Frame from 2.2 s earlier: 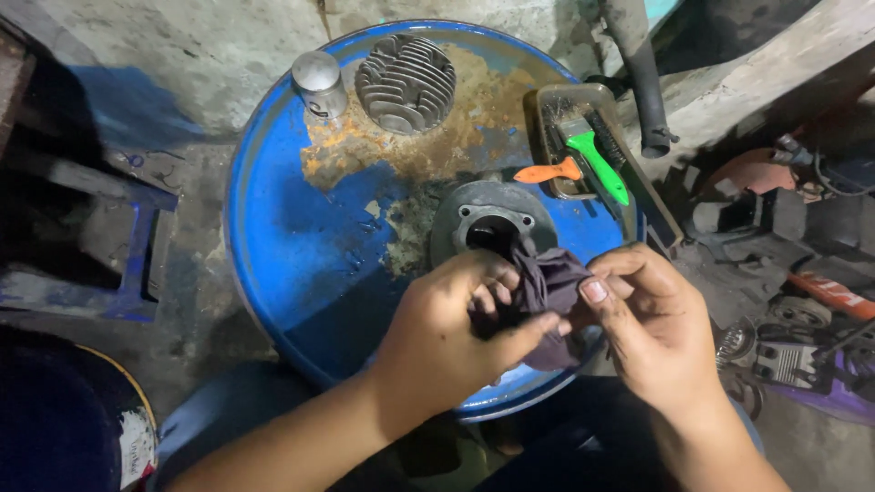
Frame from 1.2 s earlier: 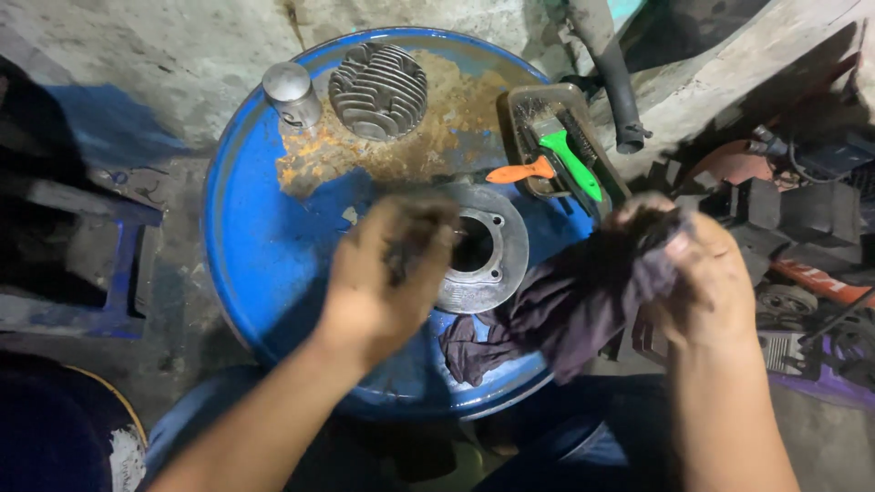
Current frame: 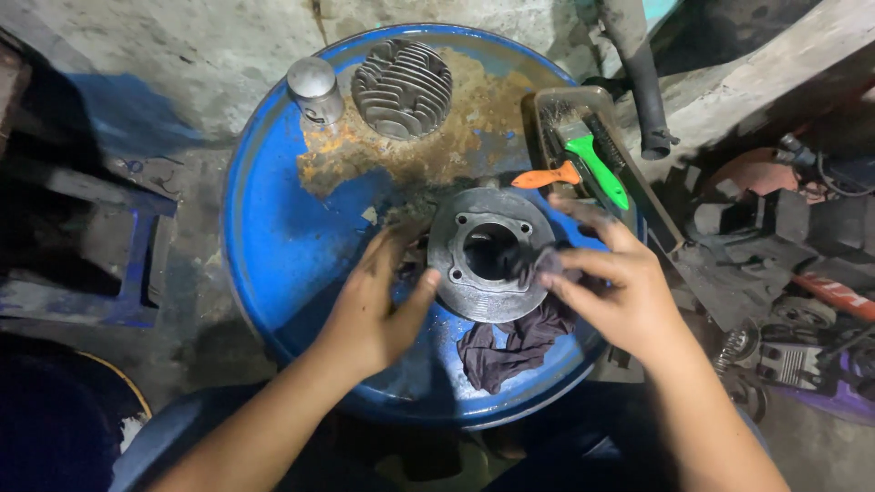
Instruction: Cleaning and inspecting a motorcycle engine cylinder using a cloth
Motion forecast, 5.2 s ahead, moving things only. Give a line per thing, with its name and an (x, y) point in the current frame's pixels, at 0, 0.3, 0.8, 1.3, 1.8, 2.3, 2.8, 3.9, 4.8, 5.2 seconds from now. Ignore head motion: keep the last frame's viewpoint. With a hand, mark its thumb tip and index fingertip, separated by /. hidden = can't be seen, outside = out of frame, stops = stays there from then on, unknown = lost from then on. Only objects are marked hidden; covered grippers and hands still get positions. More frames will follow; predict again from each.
dark purple cloth: (541, 265) (538, 264) (531, 260) (538, 278) (537, 284) (538, 284) (532, 275) (528, 259) (541, 268) (535, 261)
left hand: (435, 273)/(424, 229) (416, 255)/(425, 225) (421, 266)/(427, 233) (416, 272)/(429, 226) (420, 274)/(431, 227) stops
right hand: (535, 273)/(546, 263) (546, 263)/(556, 257) (540, 254)/(536, 246) (541, 287)/(536, 271) (533, 302)/(529, 286) (536, 302)/(530, 286) (537, 285)/(536, 275) (531, 272)/(531, 262) (534, 286)/(544, 284) (535, 273)/(545, 279)

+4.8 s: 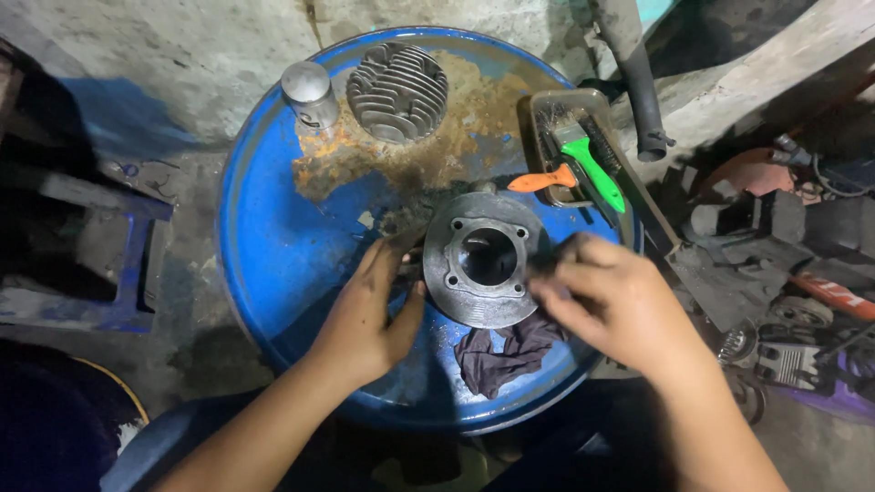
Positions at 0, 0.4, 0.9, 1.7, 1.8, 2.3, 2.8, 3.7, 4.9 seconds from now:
dark purple cloth: (539, 273) (533, 265) (532, 263) (546, 302) (549, 302) (547, 307) (545, 286) (594, 250) (580, 245)
left hand: (420, 284)/(428, 239) (421, 283)/(430, 237) (425, 284)/(428, 243) (464, 328)/(436, 237) (462, 325)/(431, 235) (466, 326)/(431, 240) (459, 321)/(419, 234) (411, 176)/(417, 169) (412, 207)/(451, 201)
right hand: (532, 291)/(541, 288) (533, 278)/(542, 284) (539, 265)/(537, 265) (497, 211)/(498, 206) (490, 211)/(490, 206) (477, 210)/(477, 199) (531, 229)/(506, 208) (611, 188)/(625, 181) (445, 263)/(437, 254)

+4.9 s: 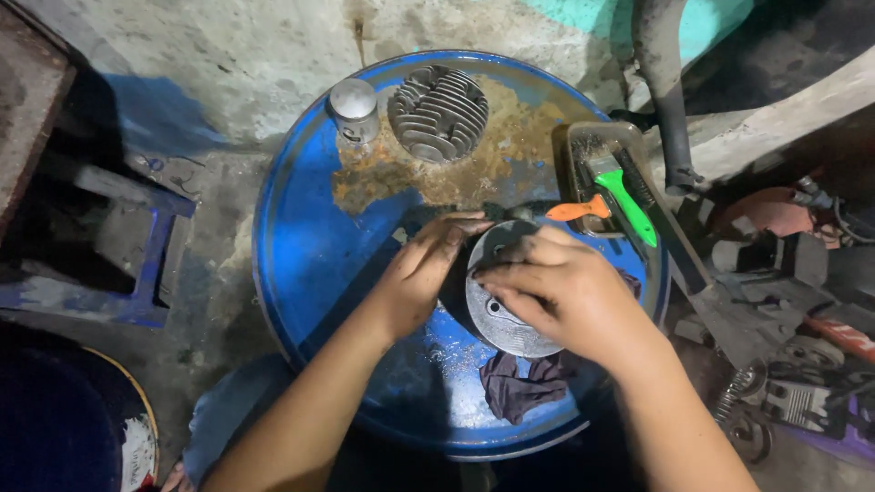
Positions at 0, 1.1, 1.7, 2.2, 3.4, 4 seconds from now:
right hand: (488, 290)/(480, 281) (486, 269)/(482, 259) (477, 302)/(474, 301) (479, 294)/(478, 290) (480, 308)/(481, 312) (487, 262)/(487, 262)

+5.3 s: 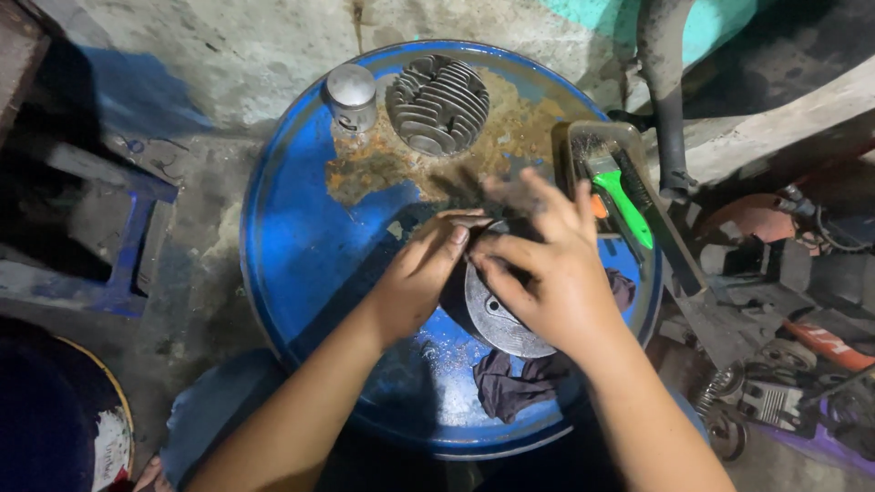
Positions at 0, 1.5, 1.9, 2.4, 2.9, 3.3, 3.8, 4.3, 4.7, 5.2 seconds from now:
dark purple cloth: (619, 290) (509, 272) (507, 276) (509, 277) (513, 261) (510, 270) (503, 273) (512, 256) (535, 246) (538, 258)
right hand: (477, 263)/(477, 258) (485, 278)/(480, 281) (483, 284)/(480, 287) (485, 289)/(483, 290) (491, 266)/(488, 266) (485, 277)/(482, 278) (481, 273)/(483, 275) (490, 252)/(494, 253) (514, 237)/(521, 229) (535, 226)/(529, 220)

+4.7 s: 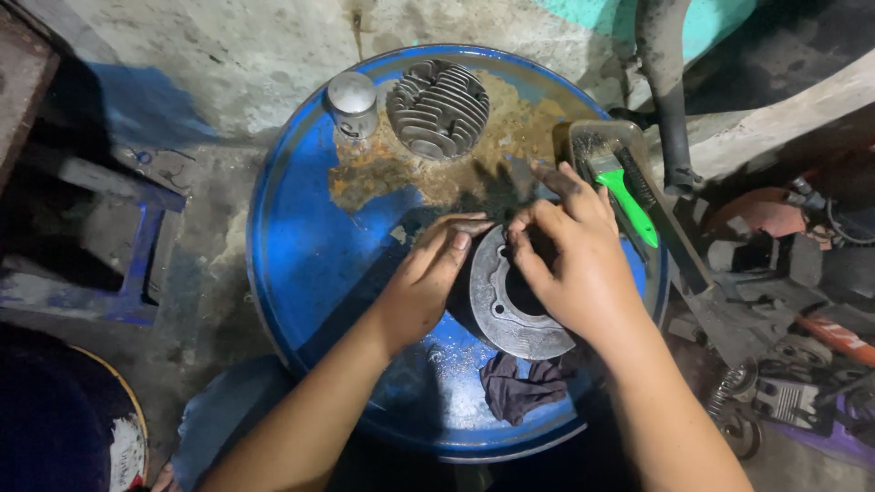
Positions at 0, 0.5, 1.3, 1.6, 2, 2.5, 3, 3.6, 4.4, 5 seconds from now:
dark purple cloth: (539, 246) (541, 259) (534, 253) (532, 247) (543, 246) (518, 256) (530, 253) (545, 243) (557, 247) (543, 245)
right hand: (517, 237)/(525, 229) (537, 227)/(532, 221) (545, 242)/(544, 219) (521, 253)/(521, 238) (521, 240)/(527, 229) (496, 254)/(498, 246) (502, 250)/(499, 240) (524, 245)/(528, 233) (545, 247)/(550, 236) (515, 237)/(517, 225)

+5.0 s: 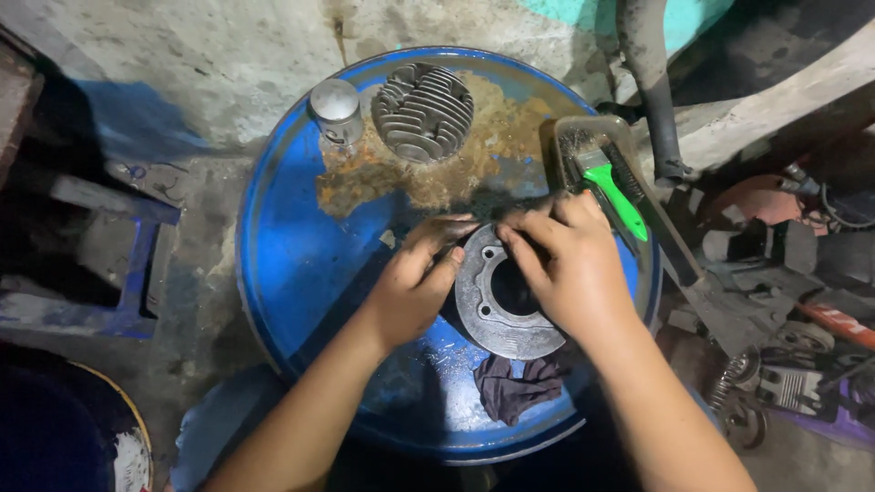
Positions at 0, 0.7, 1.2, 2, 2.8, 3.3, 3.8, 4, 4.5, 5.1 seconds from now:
dark purple cloth: (530, 243) (544, 241) (537, 247) (582, 302) (581, 313) (582, 310) (579, 308) (584, 304) (583, 296) (574, 299)
right hand: (503, 236)/(504, 225) (520, 233)/(519, 224) (514, 245)/(513, 235) (576, 286)/(569, 275) (576, 299)/(572, 287) (569, 301)/(567, 293) (567, 296)/(565, 290) (570, 273)/(570, 263) (568, 279)/(568, 268) (563, 298)/(567, 284)

